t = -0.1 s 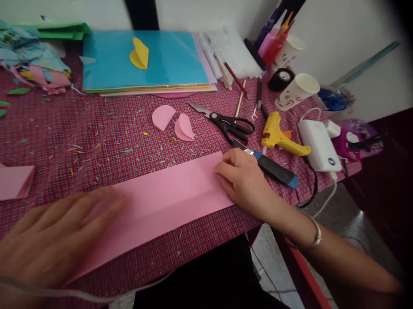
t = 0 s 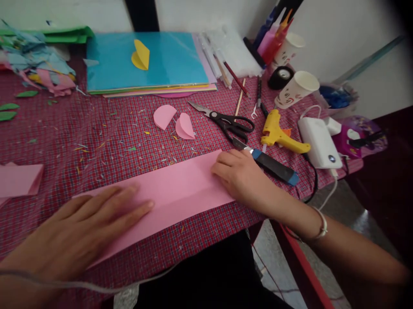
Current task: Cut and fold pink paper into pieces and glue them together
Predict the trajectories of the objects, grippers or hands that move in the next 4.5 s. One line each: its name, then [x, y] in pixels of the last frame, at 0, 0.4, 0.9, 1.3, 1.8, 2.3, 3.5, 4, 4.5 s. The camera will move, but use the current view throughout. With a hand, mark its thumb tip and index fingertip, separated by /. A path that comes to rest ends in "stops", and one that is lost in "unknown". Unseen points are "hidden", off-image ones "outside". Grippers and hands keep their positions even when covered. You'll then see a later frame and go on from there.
left hand: [105, 223]/[141, 211] [155, 202]/[180, 201] [178, 195]/[197, 190] [177, 195]/[200, 191] [185, 220]/[200, 192] [188, 217]/[196, 189] [197, 237]/[211, 221] outside/[140, 239] [193, 276]/[182, 226]
right hand: [217, 172]/[217, 178] [222, 172]/[222, 182] [252, 176]/[243, 167] [241, 188]/[232, 173] [241, 187]/[229, 174] [159, 247]/[171, 176] [205, 188]/[195, 163] [204, 189]/[193, 162] [201, 189]/[192, 166]

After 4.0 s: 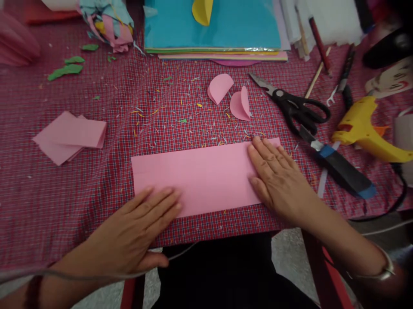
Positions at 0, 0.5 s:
left hand: [170, 265]/[184, 208] [226, 252]/[222, 207]

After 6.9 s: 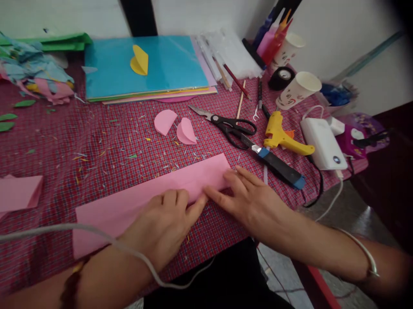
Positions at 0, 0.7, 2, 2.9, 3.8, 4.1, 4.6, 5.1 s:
long pink paper sheet: [160, 199] [162, 195] [150, 199] [177, 194] [172, 196] [173, 195] [184, 188] [183, 188]
smaller folded pink paper circle: [187, 131] [187, 131] [187, 131] [219, 167] [208, 189] [211, 183] [221, 181] [220, 180]
left hand: [178, 215]/[200, 197] [171, 256]/[156, 212] [179, 192]/[186, 189] [205, 171]/[205, 183] [203, 182]/[204, 185] [208, 180]/[208, 185] [217, 176]/[216, 181] [215, 176]/[215, 181]
right hand: [228, 198]/[208, 186] [252, 199]/[230, 184] [218, 224]/[209, 179] [234, 188]/[231, 165] [244, 172]/[235, 174] [251, 169]/[240, 171] [257, 168]/[243, 164] [253, 170]/[240, 165]

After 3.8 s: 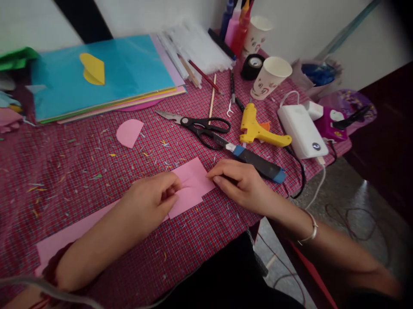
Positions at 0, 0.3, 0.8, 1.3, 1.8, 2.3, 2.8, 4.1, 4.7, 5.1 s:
long pink paper sheet: [134, 219] [134, 218] [145, 209] [145, 209] [140, 212] [134, 217] [127, 222] [127, 224] [132, 220] [149, 209]
smaller folded pink paper circle: [185, 198] [188, 192] [199, 188] [198, 187] [198, 188] stops
left hand: [177, 194]/[178, 196] [181, 190]/[182, 195] [190, 185]/[191, 190] [188, 185]/[189, 190] [186, 185]/[190, 192] [187, 183]/[189, 189] [171, 215]/[188, 214] [187, 262]/[202, 247] [199, 234]/[195, 203] [208, 244]/[199, 205]
right hand: [216, 178]/[207, 181] [224, 173]/[212, 176] [228, 172]/[213, 170] [225, 174]/[211, 171] [223, 177]/[211, 174] [210, 207]/[199, 204] [208, 207]/[198, 203] [209, 205]/[198, 203] [212, 205]/[196, 203] [205, 223]/[189, 188]

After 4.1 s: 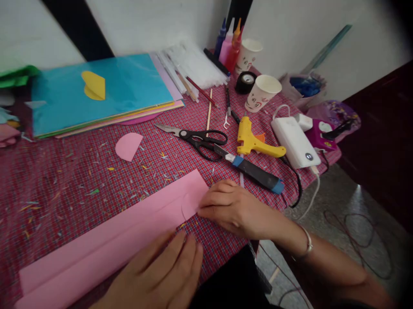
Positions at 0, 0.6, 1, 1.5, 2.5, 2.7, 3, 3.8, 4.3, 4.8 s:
long pink paper sheet: [123, 243] [131, 234] [149, 222] [141, 229] [143, 227] [144, 228] [142, 227] [131, 236] stops
smaller folded pink paper circle: [193, 204] [192, 205] [191, 203] [187, 211] [190, 207] stops
larger folded pink paper circle: [128, 146] [128, 146] [128, 146] [128, 146] [128, 146] [128, 146] [128, 146] [119, 142] [116, 193] [129, 198]
left hand: [185, 282]/[201, 264] [198, 250]/[194, 216] [207, 261]/[197, 218] outside/[66, 279] [125, 294]/[141, 248] outside/[139, 251] outside/[137, 256] [102, 198]/[108, 200] [109, 201]/[114, 215] [106, 197]/[108, 209]
right hand: [208, 218]/[196, 216] [210, 218]/[194, 217] [203, 237]/[187, 201] [202, 236]/[185, 202] [180, 250]/[165, 206] [180, 252]/[165, 207] [136, 157]/[108, 151] [132, 143]/[129, 149] [132, 170]/[105, 165] [129, 191]/[147, 191]

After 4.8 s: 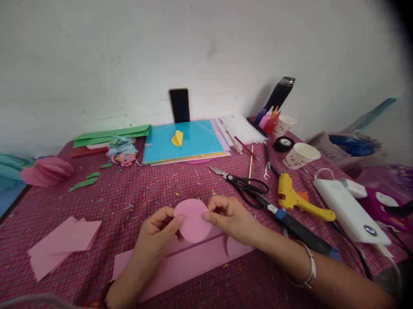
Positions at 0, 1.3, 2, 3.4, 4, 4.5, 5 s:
long pink paper sheet: [186, 257] [186, 257] [176, 263] [179, 260] [170, 261] [176, 264] [181, 254]
smaller folded pink paper circle: [238, 246] [238, 246] [237, 241] [216, 190] [219, 188] stops
larger folded pink paper circle: [192, 221] [189, 207] [172, 184] stops
left hand: [186, 215]/[181, 225] [178, 210]/[174, 193] [211, 273]/[219, 264] [210, 272]/[217, 268] [205, 272]/[218, 269] [199, 270]/[213, 255] [171, 272]/[176, 227]
right hand: [202, 216]/[211, 219] [207, 209]/[204, 206] [236, 241]/[232, 232] [219, 200]/[219, 199] unknown

